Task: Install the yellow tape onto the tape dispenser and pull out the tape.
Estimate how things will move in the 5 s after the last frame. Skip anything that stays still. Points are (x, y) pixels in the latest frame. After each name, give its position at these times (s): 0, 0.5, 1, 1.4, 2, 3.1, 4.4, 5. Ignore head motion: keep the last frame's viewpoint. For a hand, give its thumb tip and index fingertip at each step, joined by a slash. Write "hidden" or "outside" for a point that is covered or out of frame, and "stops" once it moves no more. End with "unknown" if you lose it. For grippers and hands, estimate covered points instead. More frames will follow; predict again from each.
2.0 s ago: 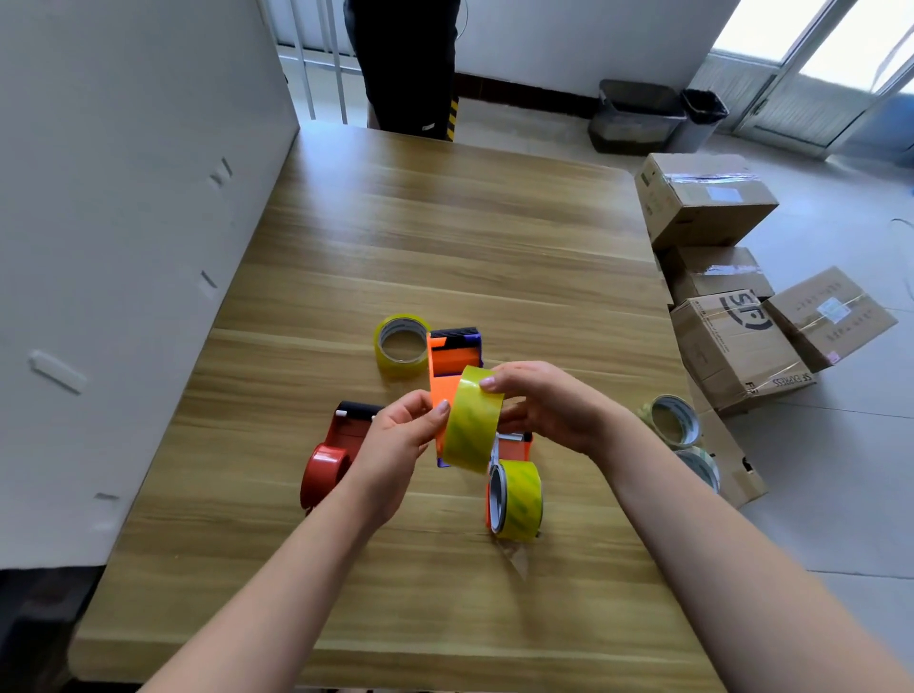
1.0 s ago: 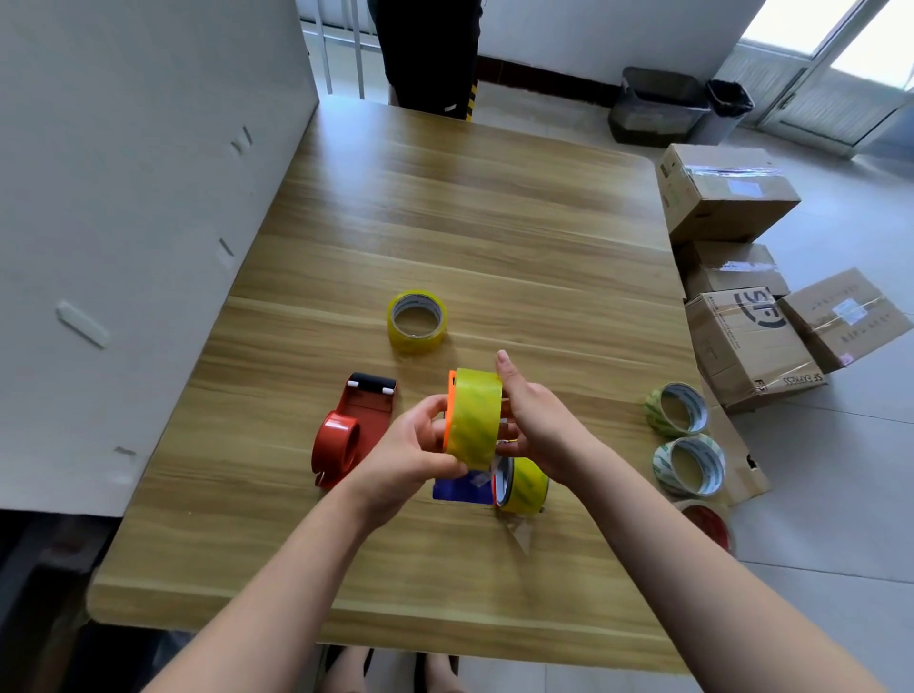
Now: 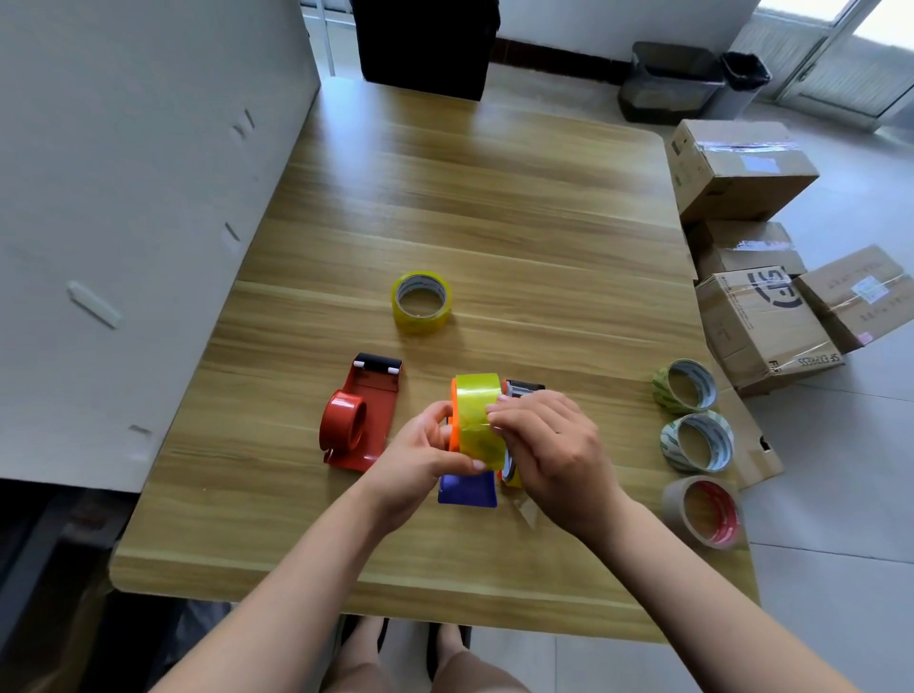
orange and blue tape dispenser: (463, 460) (461, 463) (463, 466) (460, 473) (473, 423) (478, 424) (481, 428) (497, 426)
yellow tape roll: (478, 419) (485, 429) (477, 436) (468, 448) (473, 471) (468, 487) (474, 488) (487, 486)
left hand: (482, 473)/(484, 415) (478, 487)/(483, 429) (493, 472)/(488, 429) (486, 469)/(501, 448) (486, 531)/(494, 459) (480, 488)/(483, 474) (487, 493)/(488, 476) (503, 493)/(509, 474)
right hand: (503, 414)/(497, 414) (508, 382)/(504, 384) (493, 371)/(494, 372) (474, 383)/(476, 389) (530, 331)/(533, 338) (566, 340)/(562, 342) (565, 330)/(560, 328) (595, 299)/(591, 299)

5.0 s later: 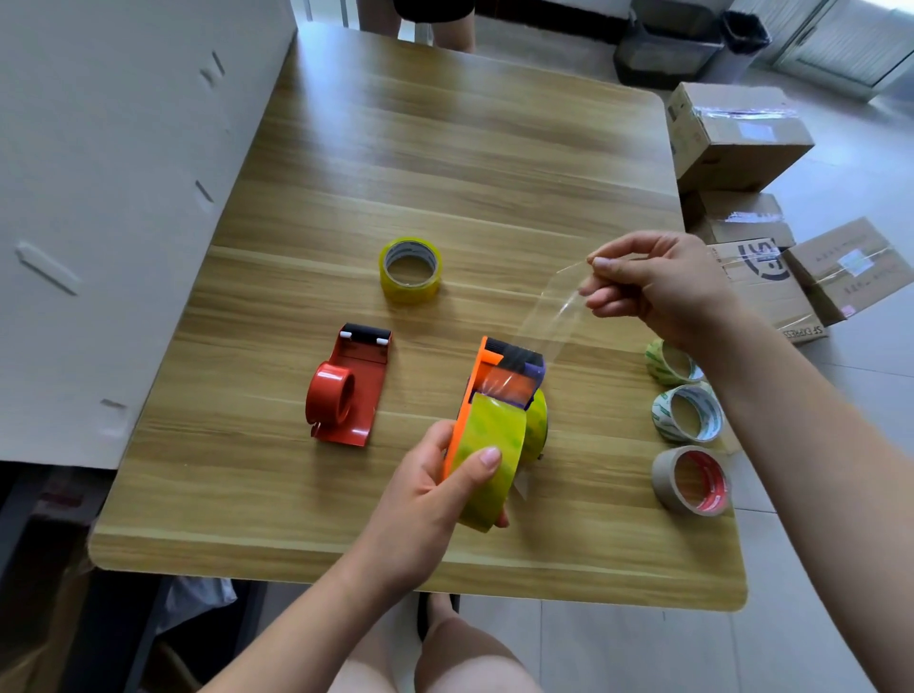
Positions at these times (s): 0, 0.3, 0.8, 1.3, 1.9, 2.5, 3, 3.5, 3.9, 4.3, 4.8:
orange and blue tape dispenser: (496, 397) (501, 403) (497, 408) (476, 412) (478, 440) (483, 439) (481, 454) (471, 453) (444, 318) (437, 315) (448, 363)
yellow tape roll: (486, 460) (490, 468) (485, 477) (459, 482) (464, 511) (460, 520) (446, 544) (426, 547) (369, 331) (413, 282) (436, 348)
left hand: (503, 467)/(507, 447) (500, 497)/(506, 455) (509, 495)/(507, 465) (486, 510)/(479, 477) (481, 544)/(489, 502) (473, 576)/(482, 513) (448, 604)/(470, 506) (415, 623)/(455, 523) (303, 290)/(412, 355) (407, 240)/(444, 280) (443, 326)/(460, 343)
right hand: (597, 264)/(593, 264) (571, 256)/(570, 254) (538, 252)/(536, 250) (563, 275)/(559, 270) (550, 274)/(546, 269) (567, 248)/(563, 244) (585, 237)/(581, 232) (580, 250)/(575, 246) (515, 374)/(506, 360) (443, 429)/(435, 437) (432, 474)/(438, 477)

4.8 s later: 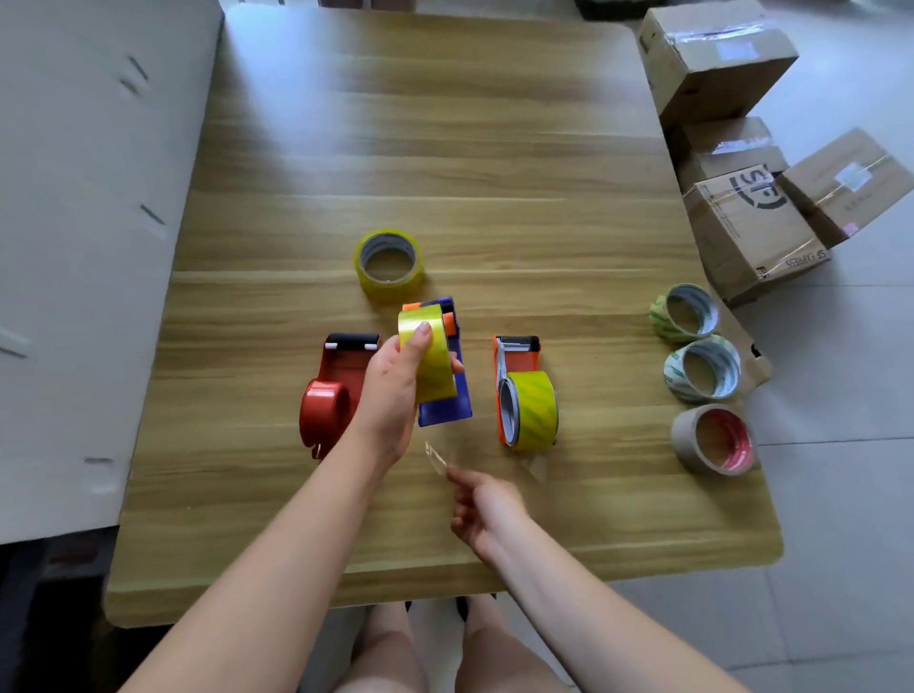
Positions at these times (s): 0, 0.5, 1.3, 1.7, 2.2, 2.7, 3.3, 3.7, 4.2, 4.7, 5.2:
orange and blue tape dispenser: (444, 363) (449, 373) (441, 379) (422, 372) stops
yellow tape roll: (427, 353) (448, 392) (444, 405) (438, 399) stops
red tape dispenser: (336, 396) (336, 396) (336, 396) (336, 396) (336, 396) (338, 397) (333, 401) (303, 415) (268, 440) (256, 447) (255, 448)
yellow tape roll: (388, 264) (388, 264) (388, 264) (388, 264) (388, 264) (388, 264) (382, 261) (356, 263) (304, 357) (322, 380) (316, 374)
left hand: (431, 329)/(452, 342) (456, 387)/(456, 379) (460, 410)/(433, 385) (415, 418)/(408, 404) (296, 351)/(289, 348) (339, 412)/(329, 420) (329, 409)/(328, 422) (302, 390)/(312, 395) (258, 374)/(276, 377) (248, 377)/(265, 385) (250, 377)/(263, 386)
right hand: (445, 479)/(452, 483) (456, 483)/(457, 485) (437, 519)/(456, 524) (486, 409)/(501, 414) (458, 288)/(455, 291) (399, 301)/(400, 294) (376, 282)/(393, 281) (366, 281)/(367, 284) (302, 383)/(316, 387) (316, 405)/(325, 400) (301, 424)/(311, 397)

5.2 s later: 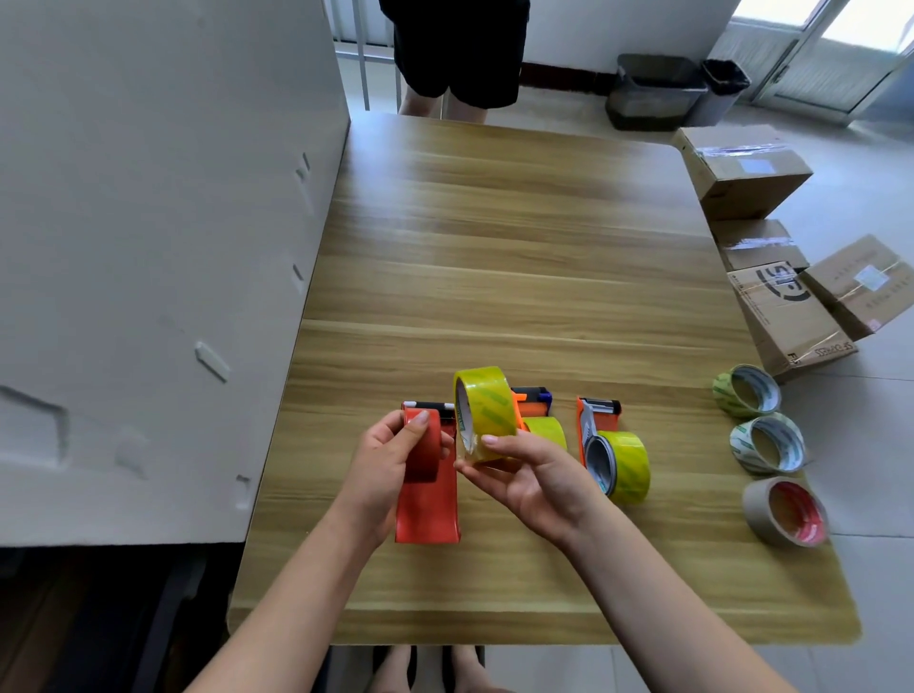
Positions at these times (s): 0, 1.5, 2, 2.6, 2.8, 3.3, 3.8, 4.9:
red tape dispenser: (427, 473) (454, 517) (453, 518) (436, 479) (418, 477) (457, 501) (466, 532) (469, 541)
yellow tape roll: (486, 414) (495, 426) (499, 415) (499, 425) (516, 445) (506, 504) (511, 508) (490, 492)
left hand: (429, 412)/(444, 420) (486, 479)/(459, 452) (487, 469)/(461, 452) (439, 430)/(456, 425) (429, 421)/(445, 424) (488, 447)/(503, 454) (500, 482)/(508, 475) (496, 497)/(489, 465)
right hand: (474, 455)/(467, 434) (501, 447)/(488, 449) (510, 424)/(493, 428) (496, 482)/(493, 452) (564, 490)/(549, 467) (543, 461)/(505, 468) (543, 463)/(507, 465) (486, 558)/(485, 442)

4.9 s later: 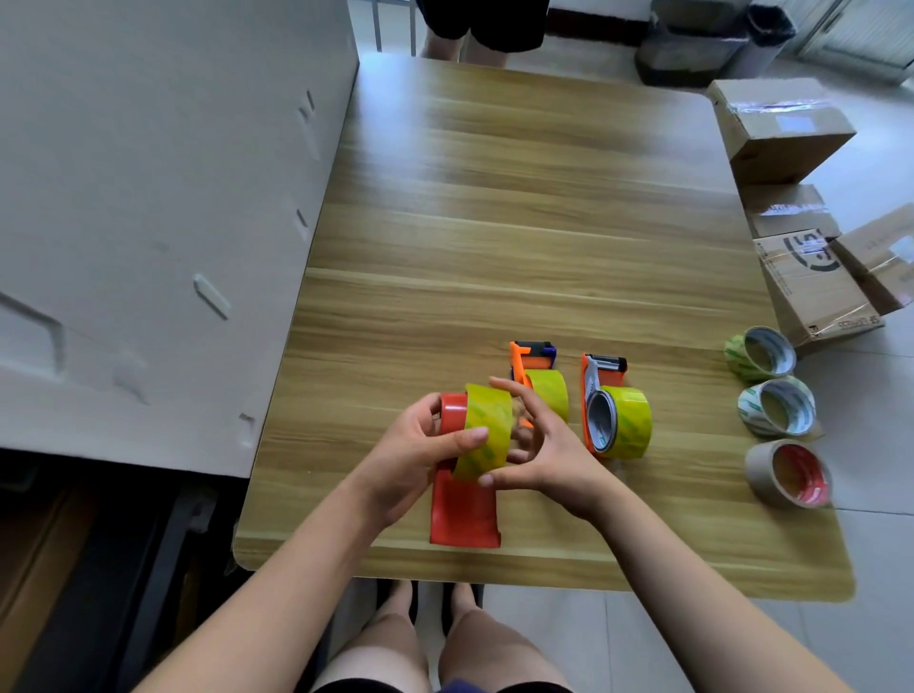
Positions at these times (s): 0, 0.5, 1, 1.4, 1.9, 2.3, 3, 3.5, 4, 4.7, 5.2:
red tape dispenser: (463, 479) (454, 488) (466, 477) (456, 435) (455, 435) (455, 435) (456, 427) (461, 432) (466, 437) (482, 429) (468, 419)
yellow tape roll: (486, 432) (465, 433) (469, 429) (453, 433) (452, 446) (447, 445) (449, 438) (452, 443) (454, 456) (463, 470) (448, 460)
left hand: (490, 434)/(486, 407) (473, 406)/(505, 409) (489, 446)/(491, 404) (458, 462)/(466, 429) (463, 465)/(456, 437) (458, 482)/(453, 442) (459, 465)/(456, 435) (455, 452)/(462, 448) (466, 465)/(468, 453) (478, 488)/(480, 467) (466, 478)/(467, 456)
right hand: (478, 493)/(483, 384) (457, 493)/(465, 385) (483, 424)/(475, 404) (466, 445)/(461, 432) (462, 457)/(461, 455) (463, 441)/(460, 440) (489, 339)/(488, 338) (523, 348)/(515, 350) (542, 353)/(535, 352) (539, 347)/(534, 343) (541, 338)/(536, 332)

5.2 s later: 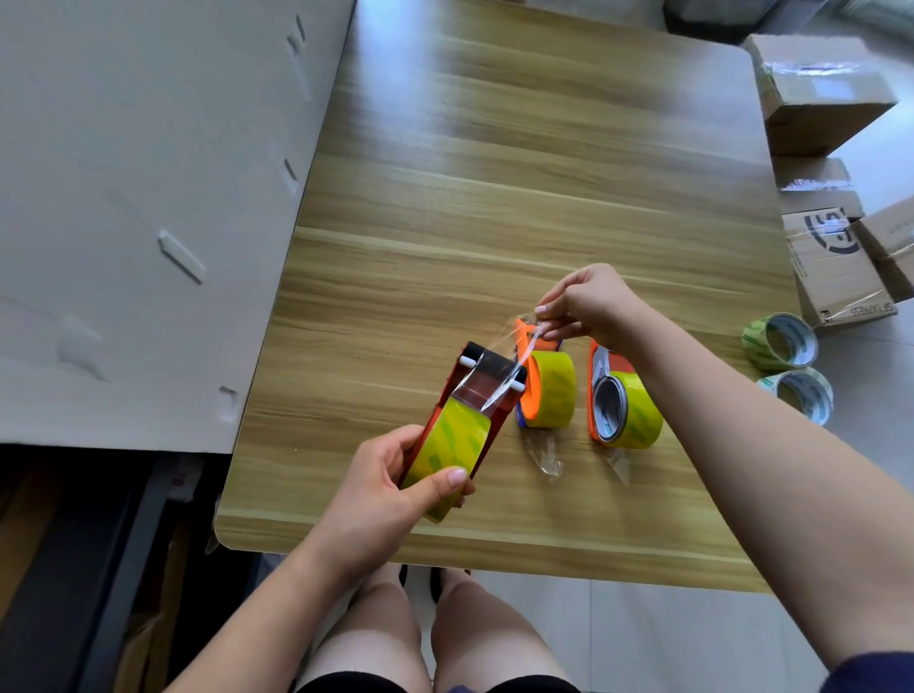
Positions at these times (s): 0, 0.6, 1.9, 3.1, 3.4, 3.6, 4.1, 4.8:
red tape dispenser: (470, 412) (476, 425) (462, 356) (451, 311) (443, 357) stops
yellow tape roll: (446, 456) (443, 473) (377, 374) (434, 270) (433, 333) (436, 351) (431, 367) (429, 367)
left hand: (465, 478)/(466, 451) (473, 482)/(468, 476) (336, 288)/(382, 337) (447, 274)/(461, 244) (447, 345)/(448, 312) (448, 372)/(449, 338) (438, 398)/(441, 370) (441, 380)/(425, 355)
right hand: (552, 319)/(547, 312) (558, 304)/(553, 296) (583, 298)/(582, 291) (449, 443)/(440, 429) (444, 466)/(435, 455) (440, 466)/(431, 454) (437, 456)/(435, 449) (456, 468)/(463, 448)

